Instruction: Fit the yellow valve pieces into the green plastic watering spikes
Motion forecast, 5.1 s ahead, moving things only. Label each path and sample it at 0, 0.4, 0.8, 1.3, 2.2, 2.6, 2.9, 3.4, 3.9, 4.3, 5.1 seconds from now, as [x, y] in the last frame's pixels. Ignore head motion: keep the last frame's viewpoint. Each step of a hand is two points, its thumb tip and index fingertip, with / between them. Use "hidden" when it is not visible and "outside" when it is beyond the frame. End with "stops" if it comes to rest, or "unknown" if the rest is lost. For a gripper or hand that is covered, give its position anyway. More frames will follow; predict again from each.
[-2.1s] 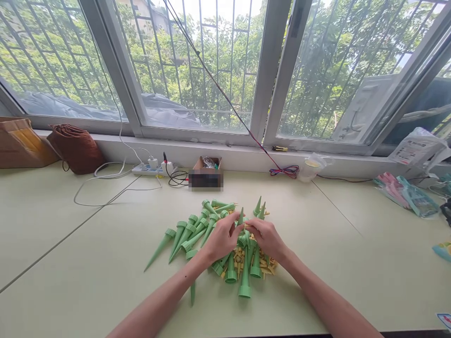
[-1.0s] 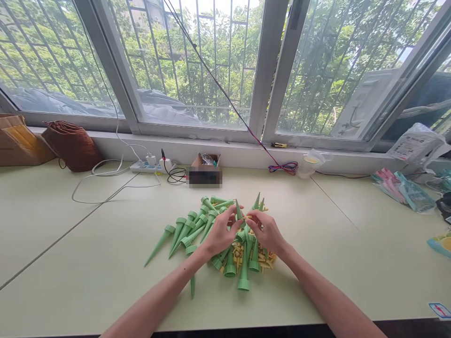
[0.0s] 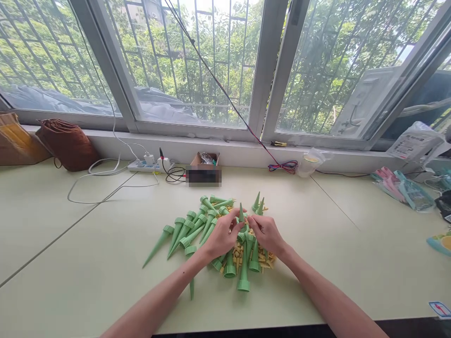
green plastic watering spike: [241, 215] [240, 213] [239, 211] [241, 214] [240, 213] [243, 216] [243, 216] [234, 208] [225, 200] [223, 200] [218, 197]
small yellow valve piece: [246, 220] [245, 219] [245, 219] [246, 219] [245, 220] [242, 218] [241, 217] [238, 215] hidden hidden hidden
left hand: [244, 222]/[248, 215] [245, 220]/[247, 214] [245, 219]/[248, 215] [245, 221]/[247, 218] [246, 217]/[250, 214] [246, 219]/[254, 217] [246, 219]/[254, 217] [238, 207]/[242, 207] [228, 201]/[230, 199] [228, 201]/[230, 201] [224, 198]/[225, 197]
right hand: [249, 218]/[255, 231] [247, 221]/[256, 232] [248, 222]/[257, 232] [249, 220]/[258, 232] [246, 226]/[257, 235] [244, 230]/[252, 240] [244, 231]/[253, 241] [251, 219]/[250, 224] [239, 230]/[236, 224] [231, 243]/[229, 230] [228, 231]/[226, 233]

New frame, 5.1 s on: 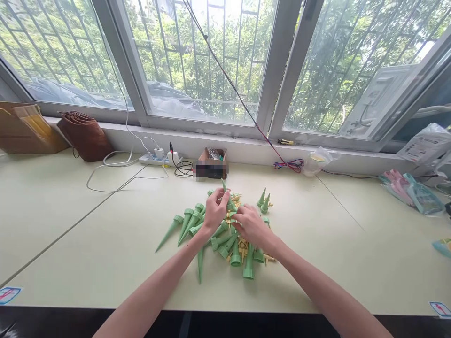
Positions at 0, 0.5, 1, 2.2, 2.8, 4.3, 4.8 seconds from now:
green plastic watering spike: [225, 191] [225, 191] [218, 189] [242, 202] [244, 202] stops
small yellow valve piece: hidden [229, 215] [237, 211] [253, 211] [253, 213] stops
left hand: [231, 191]/[232, 191] [230, 191]/[231, 193] [224, 188]/[225, 192] [247, 206]/[248, 203] [248, 207]/[249, 203] stops
right hand: [233, 223]/[232, 225] [233, 222]/[233, 229] [238, 213]/[237, 216] [259, 214]/[255, 212] [257, 216]/[252, 214] [255, 217]/[251, 216] [255, 216]/[252, 220]

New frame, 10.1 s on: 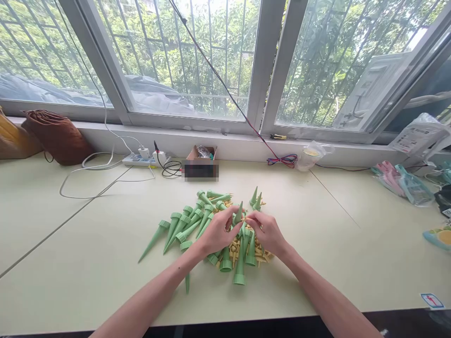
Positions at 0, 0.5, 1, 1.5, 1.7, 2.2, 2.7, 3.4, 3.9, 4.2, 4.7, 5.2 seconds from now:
left hand: [241, 224]/[243, 217] [243, 219]/[243, 214] [242, 220]/[246, 220] [243, 221]/[246, 222] stops

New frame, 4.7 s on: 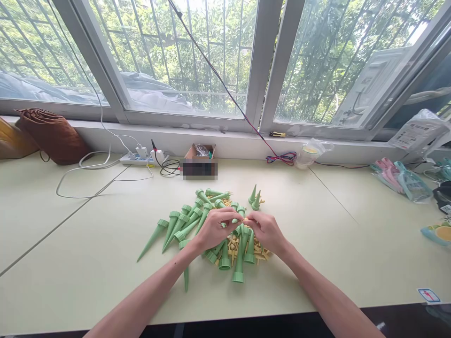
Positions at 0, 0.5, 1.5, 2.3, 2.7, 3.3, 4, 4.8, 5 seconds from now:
green plastic watering spike: [235, 222] [235, 221] [240, 216] [263, 207] [262, 210] [260, 211] [262, 207] stops
left hand: [241, 221]/[246, 223] [240, 220]/[246, 222] [236, 215]/[244, 210] [237, 218]/[244, 214] [235, 214]/[241, 213] [231, 205]/[234, 206] [228, 202]/[232, 213] [232, 206]/[234, 200] [232, 207]/[234, 202]
right hand: [245, 220]/[248, 227] [245, 218]/[247, 225] [243, 223]/[243, 217] [270, 200]/[269, 205] [265, 201]/[267, 208] [263, 200]/[266, 196] [241, 224]/[240, 223] [237, 229]/[235, 223] [237, 227]/[236, 224]

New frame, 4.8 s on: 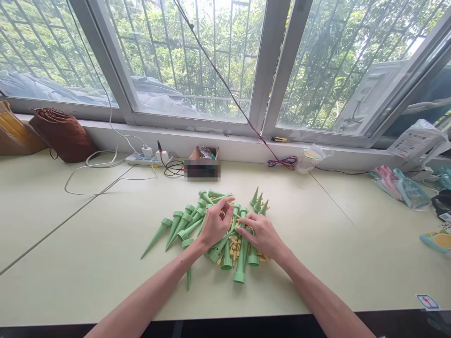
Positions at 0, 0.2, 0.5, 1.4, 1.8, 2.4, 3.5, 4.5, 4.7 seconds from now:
green plastic watering spike: [243, 216] [243, 216] [244, 215] [239, 210] [236, 210] [226, 210] [222, 213] stops
left hand: [235, 207]/[237, 202] [235, 207]/[237, 203] [233, 206]/[237, 204] [236, 207]/[237, 200] [233, 201]/[233, 199] [225, 198]/[226, 202] [226, 196]/[227, 204] [225, 194]/[230, 207] [225, 194]/[232, 208]
right hand: [239, 229]/[237, 224] [239, 228]/[238, 225] [240, 227]/[238, 224] [244, 226]/[236, 222] [245, 224]/[239, 214] [258, 211]/[253, 210] [247, 218]/[241, 218] [243, 217]/[245, 225] [243, 217]/[244, 225]

